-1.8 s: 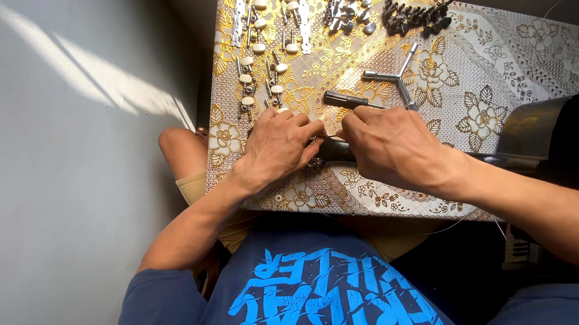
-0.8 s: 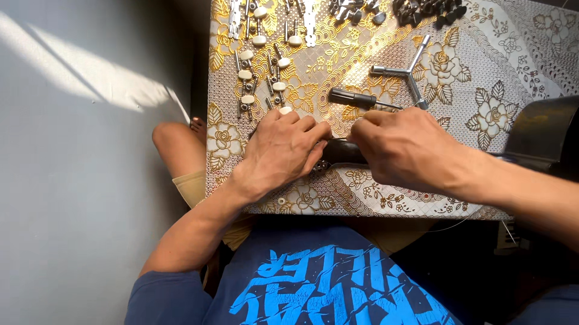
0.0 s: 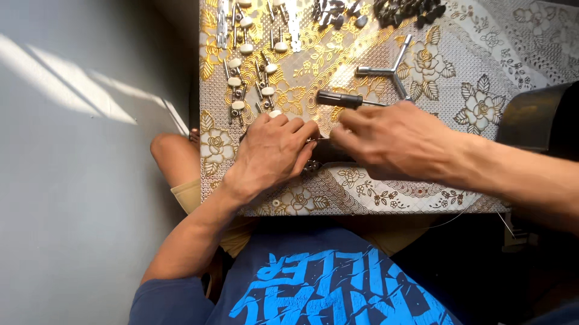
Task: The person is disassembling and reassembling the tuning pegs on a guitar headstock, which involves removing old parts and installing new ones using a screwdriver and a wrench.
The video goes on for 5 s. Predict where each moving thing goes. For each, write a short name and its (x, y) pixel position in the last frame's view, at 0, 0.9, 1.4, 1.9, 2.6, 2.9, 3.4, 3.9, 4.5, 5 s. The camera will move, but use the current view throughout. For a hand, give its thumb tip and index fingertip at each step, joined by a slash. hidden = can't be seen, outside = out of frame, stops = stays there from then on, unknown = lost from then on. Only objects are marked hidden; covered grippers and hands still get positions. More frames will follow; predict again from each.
red-handled screwdriver: (324, 139) (329, 127) (334, 126) (343, 135) (414, 176) (397, 163) (415, 146) (424, 132) (433, 108) (445, 94)
black guitar: (516, 140) (476, 153) (456, 153) (457, 152) (454, 151) (447, 151) (465, 153) (457, 152) (417, 151) (417, 151)
left hand: (314, 143)/(311, 134) (316, 136)/(314, 132) (318, 136)/(319, 131) (318, 133)/(315, 134) (290, 126)/(294, 122) (262, 139)/(253, 113) (265, 135)/(263, 115) (258, 129)/(261, 118) (225, 96)/(223, 98) (231, 105)/(225, 99)
right hand: (362, 141)/(353, 134) (361, 148)/(352, 145) (357, 143)/(355, 143) (361, 143)/(360, 146) (399, 181)/(406, 173) (390, 169)/(395, 155) (410, 152)/(421, 151) (425, 142)/(420, 131) (430, 113)/(431, 104) (437, 107)/(442, 99)

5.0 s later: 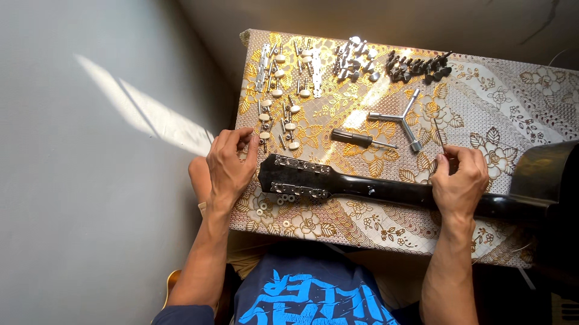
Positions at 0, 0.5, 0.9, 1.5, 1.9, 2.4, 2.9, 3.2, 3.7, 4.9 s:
tuning peg with cream knob: (264, 135) (264, 135) (264, 135) (266, 137) (271, 160) (279, 197) (281, 190) (278, 187) (279, 188) (275, 185)
left hand: (256, 139)/(252, 134) (254, 140)/(250, 135) (260, 147)/(251, 141) (271, 149)/(262, 134) (269, 150)/(262, 138) (282, 203)/(272, 199) (287, 187)/(280, 190) (283, 180)/(276, 186) (289, 187)/(276, 184) (282, 182)/(273, 182)
right hand: (441, 157)/(446, 150) (438, 157)/(445, 149) (436, 156)/(447, 151) (441, 154)/(445, 153) (442, 155)/(445, 154) (452, 153)/(458, 149) (305, 185)/(301, 167) (290, 174)/(279, 153) (285, 173)/(281, 164) (283, 171)/(278, 168)

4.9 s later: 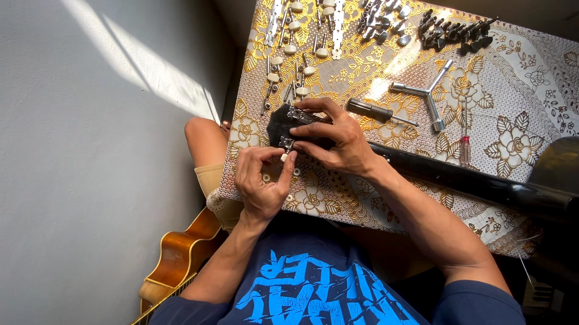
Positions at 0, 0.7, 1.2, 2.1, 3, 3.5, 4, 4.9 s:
small metal tuner gear: (267, 107) (267, 107) (267, 107) (267, 107) (267, 107) (269, 105) (284, 133) (318, 197)
left hand: (293, 154)/(283, 154) (294, 150)/(267, 119) (291, 153)/(266, 120) (289, 154)/(258, 130) (249, 127)/(248, 113) (270, 109)/(270, 106) (256, 127)/(251, 127) (313, 203)/(310, 198)
right hand: (295, 143)/(290, 138) (296, 144)/(293, 122) (293, 141)/(299, 121) (291, 147)/(297, 107) (299, 131)/(298, 110) (305, 124)/(300, 111) (319, 114)/(316, 105) (333, 201)/(323, 204)

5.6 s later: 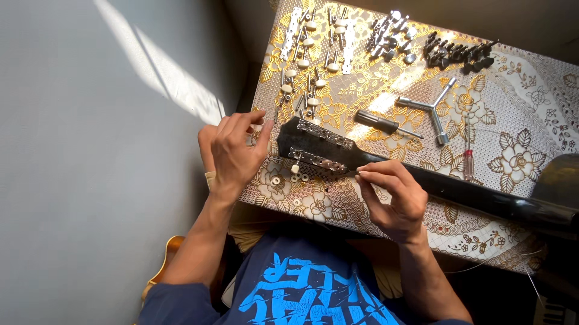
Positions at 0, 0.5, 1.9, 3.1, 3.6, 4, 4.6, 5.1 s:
small metal tuner gear: (357, 172) (375, 164) (356, 132) (354, 133) (336, 138) (321, 142) (296, 148) hidden
left hand: (271, 120)/(264, 114) (268, 118)/(266, 121) (291, 163)/(296, 160) (287, 175)/(295, 154) (306, 160)/(281, 132) (305, 157)/(281, 132) (304, 158)/(278, 131) (302, 166)/(278, 131)
right hand: (355, 177)/(358, 176) (376, 166)/(380, 166) (359, 134)/(358, 136) (357, 133)/(357, 134) (351, 136)/(351, 133) (357, 132)/(355, 129) (310, 150)/(296, 143) (299, 151)/(288, 129)

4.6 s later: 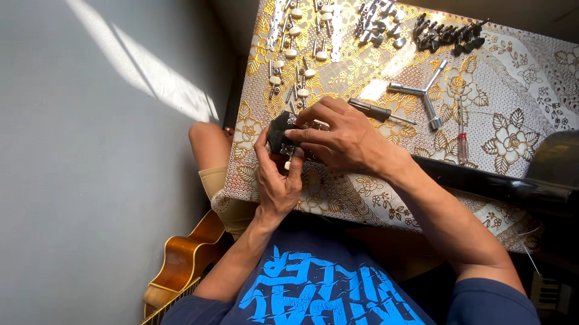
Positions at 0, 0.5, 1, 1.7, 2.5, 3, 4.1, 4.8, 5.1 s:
black guitar: (447, 175) (442, 173) (442, 173) (451, 174) (460, 175) (465, 175) (445, 171) stops
left hand: (299, 150)/(270, 124) (297, 159)/(270, 124) (294, 159)/(267, 123) (294, 157)/(268, 123) (296, 161)/(269, 127) (296, 161)/(270, 127) (289, 161)/(266, 123) (286, 155)/(264, 121) (285, 157)/(268, 122)
right hand: (304, 141)/(289, 134) (293, 143)/(280, 121) (291, 147)/(267, 125) (303, 138)/(284, 113) (346, 125)/(347, 126) (355, 127)/(354, 125) (314, 145)/(309, 135) (309, 144)/(304, 139) (305, 149)/(300, 145)

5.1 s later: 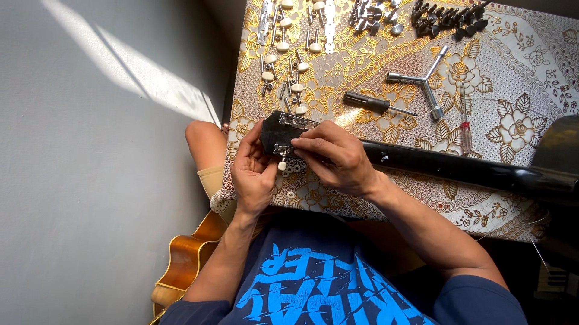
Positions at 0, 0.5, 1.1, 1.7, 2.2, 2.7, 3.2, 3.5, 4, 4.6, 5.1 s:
left hand: (281, 156)/(262, 122) (279, 155)/(278, 137) (274, 157)/(287, 152) (274, 150)/(276, 169) (286, 156)/(289, 155) (277, 153)/(285, 148) (281, 156)/(278, 139) stops

